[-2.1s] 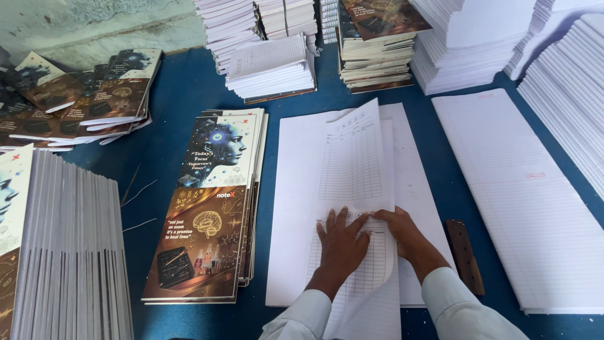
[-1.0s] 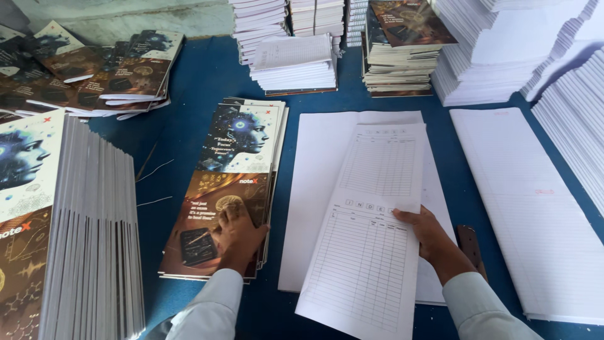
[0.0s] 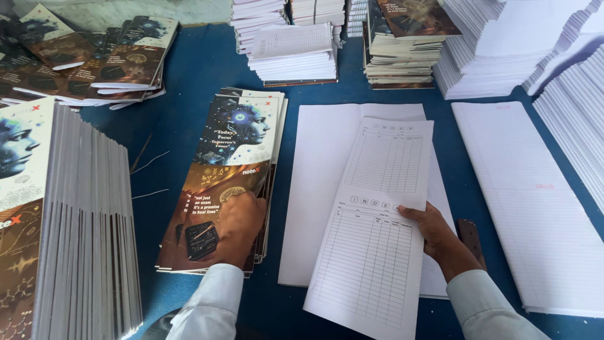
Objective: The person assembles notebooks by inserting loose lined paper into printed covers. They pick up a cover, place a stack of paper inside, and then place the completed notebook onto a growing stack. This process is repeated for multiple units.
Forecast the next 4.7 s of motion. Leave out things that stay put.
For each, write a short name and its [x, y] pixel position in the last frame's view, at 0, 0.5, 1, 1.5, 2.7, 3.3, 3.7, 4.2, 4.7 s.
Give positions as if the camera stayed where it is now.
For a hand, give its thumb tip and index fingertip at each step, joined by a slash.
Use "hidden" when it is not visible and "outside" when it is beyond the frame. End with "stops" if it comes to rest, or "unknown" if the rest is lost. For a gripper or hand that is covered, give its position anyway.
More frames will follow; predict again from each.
folded index sheet with lined pages: [376, 217] [375, 215] [381, 204] [374, 207] [404, 198] [409, 182] [413, 175] hidden hidden
printed noteX notebook cover: [223, 178] [234, 178] [259, 176] [303, 174] [348, 201] [355, 185] [355, 183] stops
left hand: [259, 199]/[251, 208] [264, 196]/[259, 200] [277, 190]/[274, 191] [324, 203]/[320, 196] [306, 188]/[300, 181] [301, 181]/[304, 170] stops
right hand: [398, 207]/[399, 203] [400, 207]/[400, 202] [404, 197]/[403, 193] [394, 200]/[394, 195] [391, 199]/[386, 192] [391, 198]/[385, 186] [390, 197]/[382, 189] stops

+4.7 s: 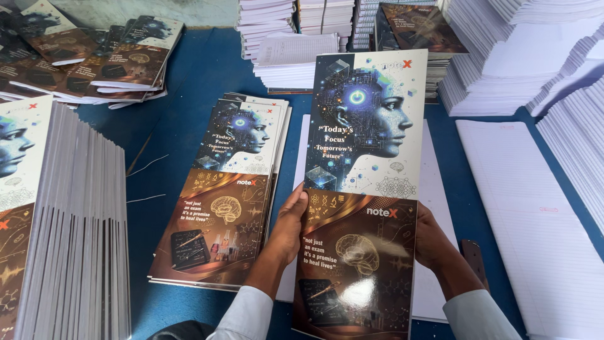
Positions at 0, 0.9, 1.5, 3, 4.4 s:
printed noteX notebook cover: [362, 195] [363, 197] [362, 197] [205, 143] [7, 236]
left hand: [303, 192]/[307, 182] [317, 198]/[309, 183] [323, 204]/[312, 180] [38, 151]/[48, 105] outside
right hand: [392, 216]/[385, 206] [389, 218]/[383, 211] [425, 187]/[399, 195] [189, 166]/[194, 137] outside

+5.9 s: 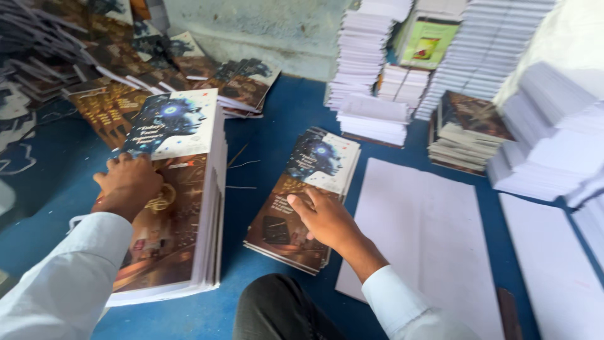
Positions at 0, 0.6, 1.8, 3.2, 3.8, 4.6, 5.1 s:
left hand: [152, 176]/[146, 163] [336, 197]/[338, 179] [381, 245]/[377, 240] [383, 255]/[374, 266] [388, 256]/[376, 264] [391, 243]/[375, 254] [370, 265]/[364, 254]
right hand: [290, 198]/[305, 186] [415, 231]/[426, 225] [475, 273]/[483, 267] [420, 277]/[417, 280] [392, 275]/[386, 284] [398, 265]/[395, 278] [404, 264]/[398, 271]

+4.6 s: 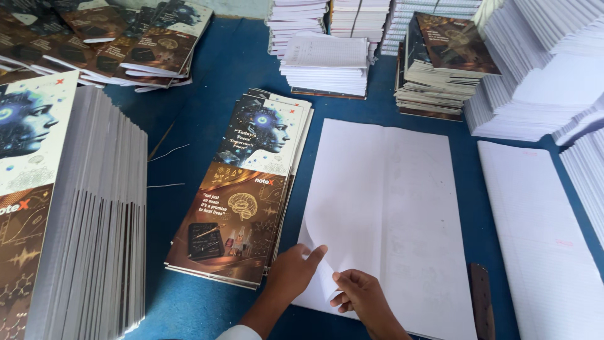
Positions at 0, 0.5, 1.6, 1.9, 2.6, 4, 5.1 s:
folded bundle of lined paper: [540, 241] [540, 241] [540, 241] [548, 246] [550, 250] [541, 258] [541, 256]
left hand: [324, 249]/[309, 259] [310, 267]/[306, 251] [311, 268]/[305, 251] [310, 268]/[301, 250] stops
right hand: [336, 272]/[334, 287] [341, 274]/[337, 279] [539, 302]/[553, 300] [522, 302]/[541, 299] [534, 302]/[546, 297] [559, 286]/outside [598, 286]/outside

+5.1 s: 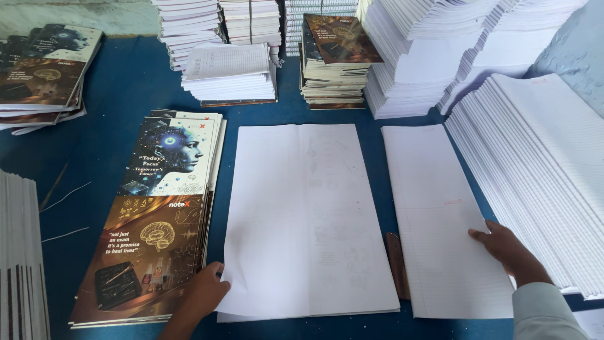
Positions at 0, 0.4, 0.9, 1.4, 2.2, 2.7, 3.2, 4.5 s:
white index sheet: [306, 217] [302, 217] [290, 218] [275, 220] [268, 223] [266, 224] [264, 228] [307, 211]
folded bundle of lined paper: [439, 215] [435, 205] [383, 192] [340, 208] [332, 213] [329, 216] [330, 219] [346, 219]
left hand: [228, 284]/[219, 267] [226, 282]/[220, 274] [232, 272]/[222, 267] [219, 275]/[216, 275] [213, 281]/[207, 285] [214, 280]/[208, 287] [220, 272]/[214, 280] [330, 268]/[328, 276]
right hand: [470, 231]/[483, 226] [466, 214]/[481, 203] [417, 210]/[422, 201] [367, 216]/[375, 206] [356, 220]/[362, 210] [352, 225]/[360, 218] [354, 228]/[360, 224] [356, 234]/[363, 234]

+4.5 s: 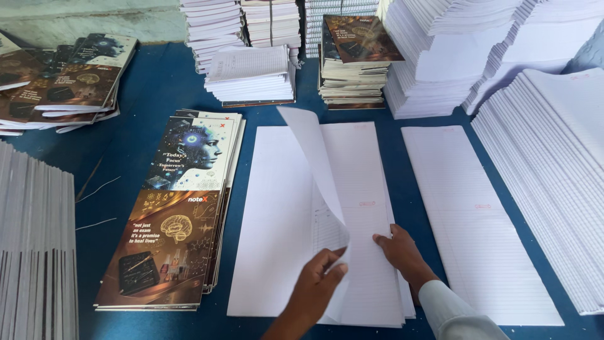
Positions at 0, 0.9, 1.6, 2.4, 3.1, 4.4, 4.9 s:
white index sheet: [323, 208] [348, 215] [349, 218] [353, 217] [349, 218] [349, 210] [348, 216]
folded bundle of lined paper: [364, 219] [382, 224] [370, 159] hidden hidden hidden hidden
left hand: [345, 266]/[343, 274] [375, 279]/[371, 276] [354, 261]/[357, 262] [314, 249]/[318, 254] [327, 257]/[329, 254] [327, 252]/[334, 253] [324, 257]/[325, 256]
right hand: [374, 235]/[381, 235] [378, 211]/[378, 225] [374, 237]/[377, 236] [375, 232]/[378, 231] [390, 206]/[376, 225] [376, 220]/[367, 231] [392, 200]/[366, 226]

